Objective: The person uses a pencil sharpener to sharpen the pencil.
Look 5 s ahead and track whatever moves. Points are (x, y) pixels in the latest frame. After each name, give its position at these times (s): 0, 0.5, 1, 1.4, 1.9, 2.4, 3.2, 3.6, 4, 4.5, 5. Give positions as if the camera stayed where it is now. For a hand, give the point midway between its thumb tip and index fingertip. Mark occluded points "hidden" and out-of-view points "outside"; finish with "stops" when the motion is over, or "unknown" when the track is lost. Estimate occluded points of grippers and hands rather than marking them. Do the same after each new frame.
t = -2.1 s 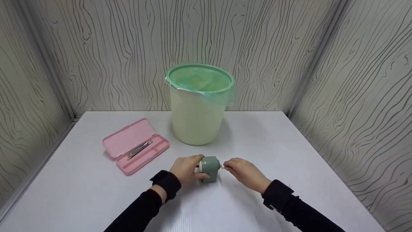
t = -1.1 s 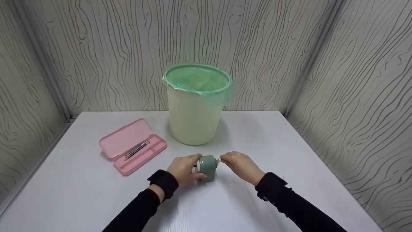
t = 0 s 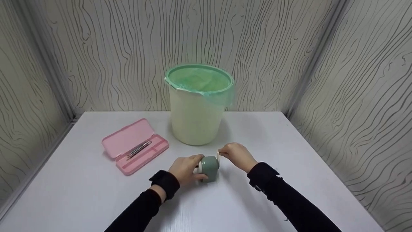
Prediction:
right hand: (224, 160) (223, 160) (223, 163) (223, 167) (226, 177) (225, 182) (227, 179) (225, 177) stops

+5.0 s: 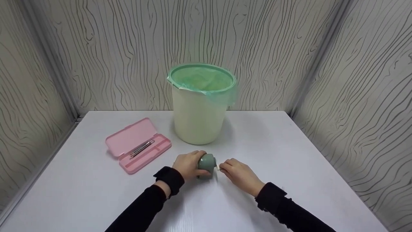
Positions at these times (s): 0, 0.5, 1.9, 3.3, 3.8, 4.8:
right hand: (226, 177) (226, 172) (226, 161) (225, 172) (225, 177) (228, 180)

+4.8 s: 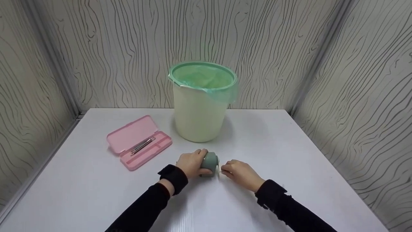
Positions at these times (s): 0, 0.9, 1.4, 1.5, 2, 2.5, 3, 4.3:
right hand: (228, 177) (229, 164) (226, 158) (225, 161) (225, 171) (227, 178) (229, 174) (226, 158)

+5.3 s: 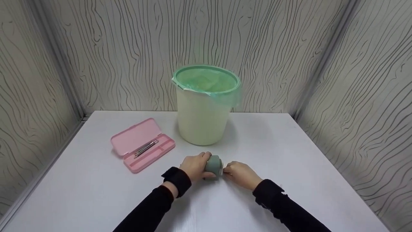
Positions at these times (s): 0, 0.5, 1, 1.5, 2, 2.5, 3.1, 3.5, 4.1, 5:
right hand: (230, 180) (230, 181) (230, 181) (232, 174) (229, 161) (228, 165) (230, 179) (231, 181) (232, 169) (230, 162)

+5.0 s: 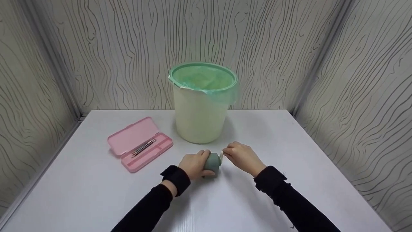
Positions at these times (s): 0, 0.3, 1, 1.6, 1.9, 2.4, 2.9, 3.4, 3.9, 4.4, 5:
right hand: (228, 159) (226, 160) (228, 177) (231, 175) (231, 169) (227, 157) (227, 165) (229, 178) (230, 178) (231, 168) (227, 157)

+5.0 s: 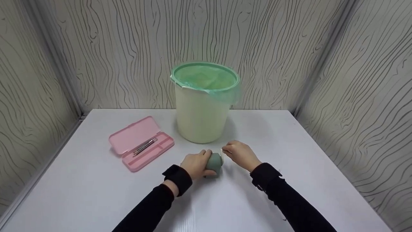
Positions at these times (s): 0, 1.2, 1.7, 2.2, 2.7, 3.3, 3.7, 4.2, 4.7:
right hand: (228, 158) (231, 179) (232, 175) (231, 160) (229, 157) (229, 166) (230, 174) (232, 178) (233, 164)

